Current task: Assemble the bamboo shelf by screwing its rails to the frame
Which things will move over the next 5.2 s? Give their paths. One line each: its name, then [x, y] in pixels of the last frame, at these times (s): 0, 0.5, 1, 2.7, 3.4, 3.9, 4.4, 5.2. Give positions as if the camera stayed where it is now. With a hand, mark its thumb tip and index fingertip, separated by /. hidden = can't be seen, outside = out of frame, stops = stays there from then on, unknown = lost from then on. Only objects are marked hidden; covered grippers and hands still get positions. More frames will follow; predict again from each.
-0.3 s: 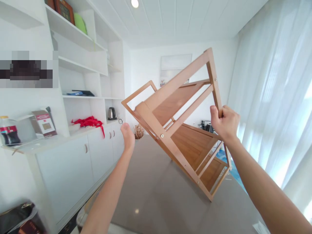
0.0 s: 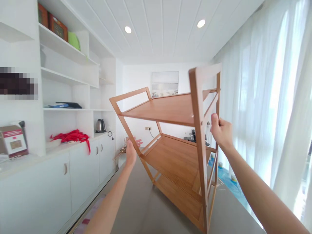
three-tier bamboo shelf: [173, 155] [179, 158] [180, 162] [176, 153] stops
left hand: [131, 138]/[137, 139] [135, 143]/[139, 145] [136, 150]/[141, 148] [137, 183]/[141, 190] [174, 165]/[167, 152] [168, 179]/[167, 168] [167, 200]/[162, 189] [169, 129]/[172, 121]

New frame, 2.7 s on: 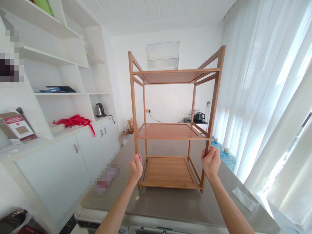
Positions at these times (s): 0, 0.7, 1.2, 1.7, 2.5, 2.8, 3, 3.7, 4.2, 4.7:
left hand: [136, 155]/[141, 161] [168, 139]/[163, 129] [163, 151]/[162, 143] [164, 167]/[160, 160] [161, 104]/[164, 95] [155, 83]/[148, 78] [157, 79]/[147, 79] [123, 96]/[123, 93] [138, 140]/[138, 135] [139, 120]/[140, 120]
right hand: [212, 148]/[206, 148] [183, 134]/[181, 137] [190, 145]/[183, 139] [179, 169]/[176, 166] [204, 105]/[198, 109] [196, 76]/[195, 83] [197, 77]/[198, 85] [237, 84]/[230, 94] [216, 125]/[211, 131] [214, 105]/[212, 112]

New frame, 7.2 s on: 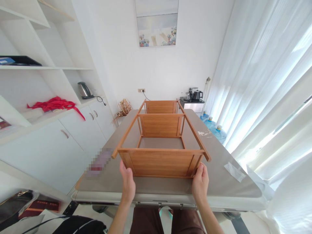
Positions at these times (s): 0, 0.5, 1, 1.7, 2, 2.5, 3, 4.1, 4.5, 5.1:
left hand: [128, 169]/[121, 159] [145, 175]/[141, 167] [160, 178]/[163, 178] [118, 177]/[120, 172] [117, 178]/[121, 173] [102, 173]/[100, 166] [100, 173]/[97, 165] [113, 181]/[111, 174] stops
right hand: [201, 166]/[195, 164] [177, 177]/[171, 173] [169, 181]/[165, 180] [197, 180]/[197, 168] stops

